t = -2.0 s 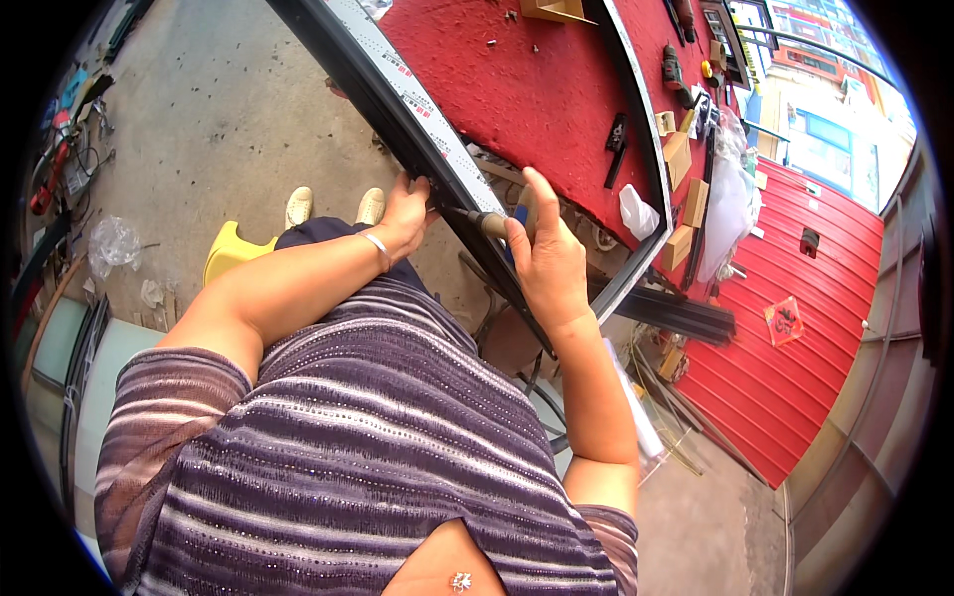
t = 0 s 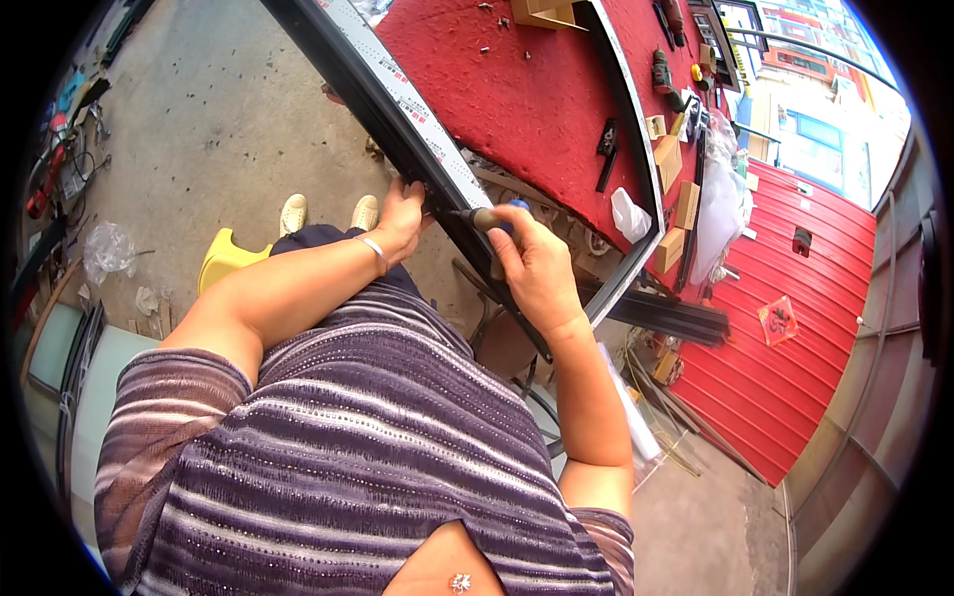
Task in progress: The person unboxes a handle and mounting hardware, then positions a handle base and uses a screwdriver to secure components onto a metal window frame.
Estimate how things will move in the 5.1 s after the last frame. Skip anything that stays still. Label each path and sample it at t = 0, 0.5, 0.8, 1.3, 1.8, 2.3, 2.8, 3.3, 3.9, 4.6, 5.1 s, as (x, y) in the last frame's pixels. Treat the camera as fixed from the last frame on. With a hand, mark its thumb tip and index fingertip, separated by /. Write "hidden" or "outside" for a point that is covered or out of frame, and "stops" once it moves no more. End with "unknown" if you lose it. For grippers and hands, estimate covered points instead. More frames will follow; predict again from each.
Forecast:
tan ratchet screwdriver with blue cap: (483, 219) (481, 224) (483, 230) (484, 222) (482, 216) (468, 221) (468, 217) (554, 200) (563, 191) (545, 189) (540, 202)
small silver screw: hidden hidden hidden hidden hidden hidden hidden hidden outside (455, 118) (447, 114)
left hand: (418, 178)/(419, 169) (419, 176)/(418, 168) (417, 179)/(418, 170) (415, 177)/(417, 168) (413, 177)/(414, 167) (415, 176)/(415, 166) (415, 178)/(415, 168) (403, 170)/(397, 180) outside (458, 112)/(455, 111) (450, 109)/(444, 117)
right hand: (494, 237)/(507, 201) (499, 231)/(516, 198) (514, 218)/(513, 206) (486, 235)/(511, 203) (479, 220)/(516, 194) (510, 207)/(508, 201) (476, 232)/(497, 195) (570, 220)/(569, 201) (585, 211)/(573, 195) (575, 215)/(559, 191) (569, 239)/(559, 207)

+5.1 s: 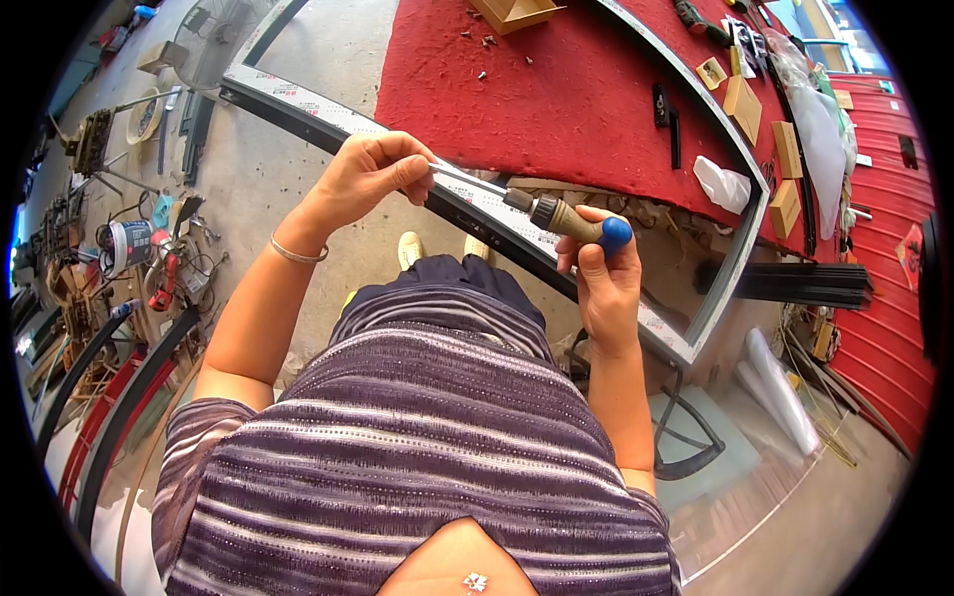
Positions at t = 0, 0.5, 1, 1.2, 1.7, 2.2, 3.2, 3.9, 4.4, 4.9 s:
tan ratchet screwdriver with blue cap: (552, 213) (553, 221) (585, 230) (584, 245) (568, 265) (549, 261) (500, 240) (499, 244) (488, 249) (481, 258)
small silver screw: (431, 165) (433, 162) (484, 143) (487, 163) (469, 206) (461, 215) (446, 212) (448, 216) (453, 219) (455, 221)
left hand: (427, 162)/(434, 168) (427, 161)/(436, 164) (424, 234)/(427, 233) (446, 211)/(454, 200) (448, 210)/(458, 200) (449, 210)/(457, 201) (451, 213)/(459, 210) (449, 228)/(457, 209) (450, 236)/(459, 215) (452, 247)/(458, 219)
right hand: (591, 244)/(581, 210) (596, 251)/(578, 215) (623, 257)/(597, 223) (624, 271)/(600, 236) (594, 285)/(588, 261) (577, 282)/(575, 259) (513, 260)/(520, 238) (511, 267)/(517, 242) (503, 275)/(506, 247) (503, 290)/(484, 257)

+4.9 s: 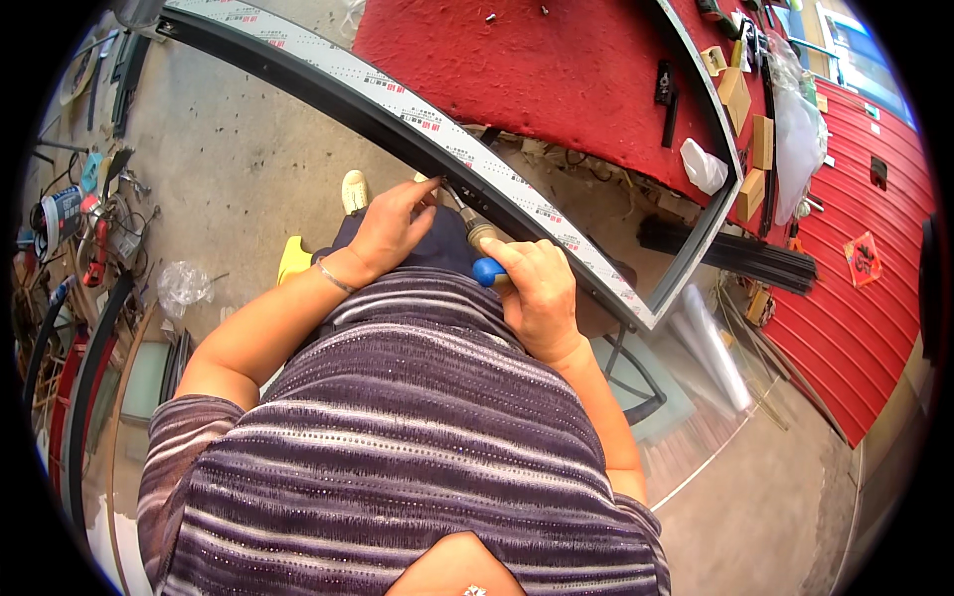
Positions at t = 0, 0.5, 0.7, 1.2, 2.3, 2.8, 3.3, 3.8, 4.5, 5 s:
tan ratchet screwdriver with blue cap: (481, 235) (482, 215) (477, 199) (480, 179) (460, 158) (468, 158) (476, 176) (466, 167) (461, 181) (483, 179)
left hand: (431, 208)/(439, 178) (426, 196)/(431, 174) (408, 180)/(414, 165) (467, 194)/(465, 173) (449, 171)/(458, 151) (442, 167)/(458, 152) (457, 179)/(478, 154) (459, 176)/(481, 155) (460, 171)/(475, 158) (478, 192)/(493, 171)
right hand: (502, 270)/(489, 237) (505, 247)/(494, 216) (500, 225)/(490, 203) (473, 187)/(508, 142) (476, 162)/(486, 117) (464, 198)/(477, 146) (479, 177)/(498, 154) (491, 137)/(514, 122) (476, 197)/(448, 160) (491, 189)/(489, 132)

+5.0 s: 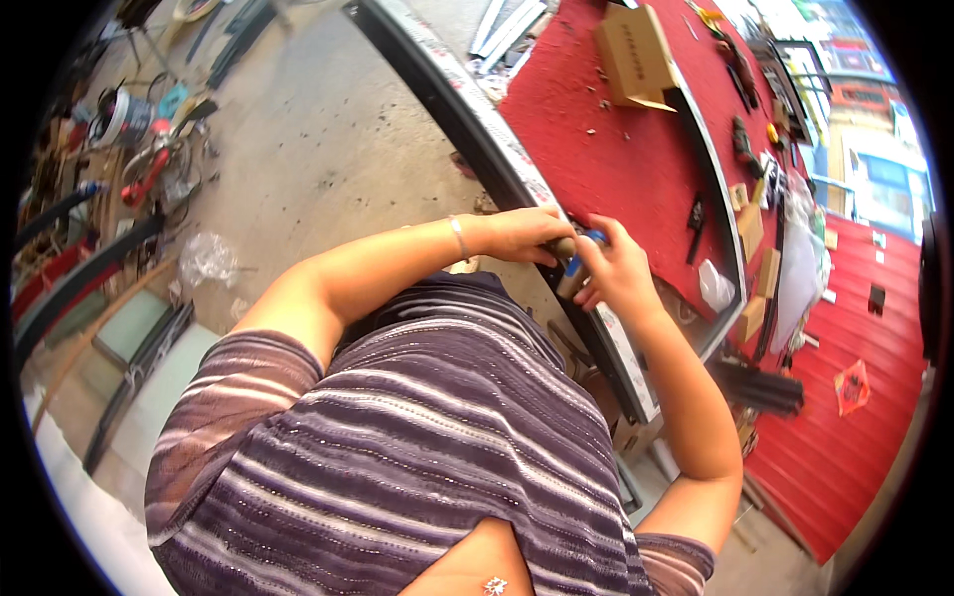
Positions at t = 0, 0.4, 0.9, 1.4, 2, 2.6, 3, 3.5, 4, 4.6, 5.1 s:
tan ratchet screwdriver with blue cap: (565, 247) (575, 246) (559, 245) (558, 240) (551, 219) (543, 229) (560, 243) stops
left hand: (552, 260)/(567, 247) (549, 252)/(568, 240) (546, 257)/(558, 237) (540, 250)/(550, 236) (531, 246)/(541, 236) (532, 245)/(549, 238) (541, 236)/(554, 233) (542, 241)/(560, 238) (543, 200)/(552, 195) (486, 195)/(497, 188) (482, 202)/(491, 197)
right hand: (578, 251)/(586, 211) (581, 246)/(600, 218) (588, 257)/(598, 221) (586, 237)/(585, 200) (553, 245)/(562, 211) (556, 238)/(564, 223) (574, 253)/(569, 212) (578, 250)/(555, 214) (564, 245)/(565, 244) (563, 233)/(565, 233) (559, 242)/(572, 230)

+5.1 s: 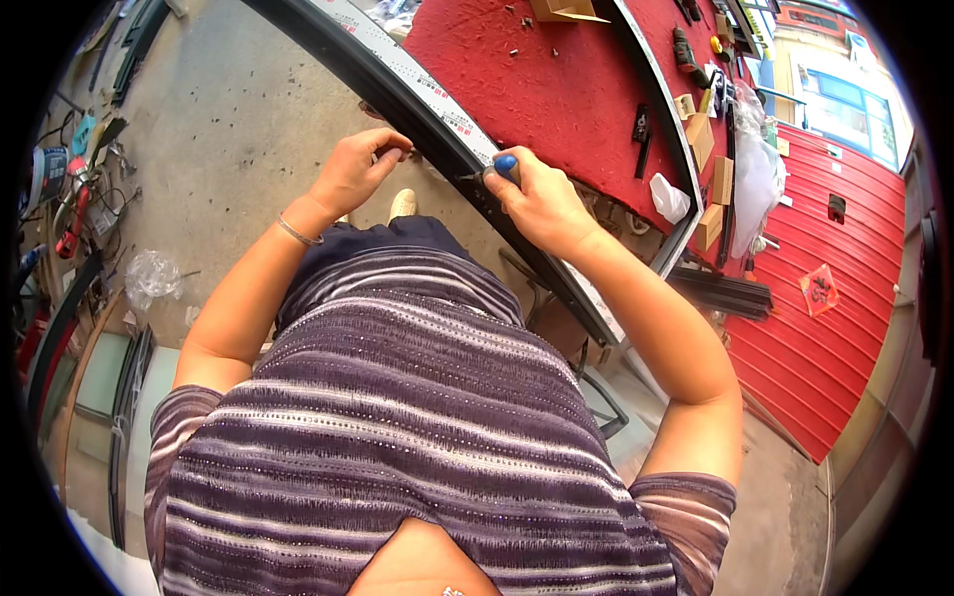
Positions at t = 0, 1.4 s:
tan ratchet screwdriver with blue cap: (493, 176) (529, 212)
left hand: (398, 150)/(408, 141) (367, 163)/(374, 155)
right hand: (489, 179)/(503, 163) (525, 221)/(534, 206)

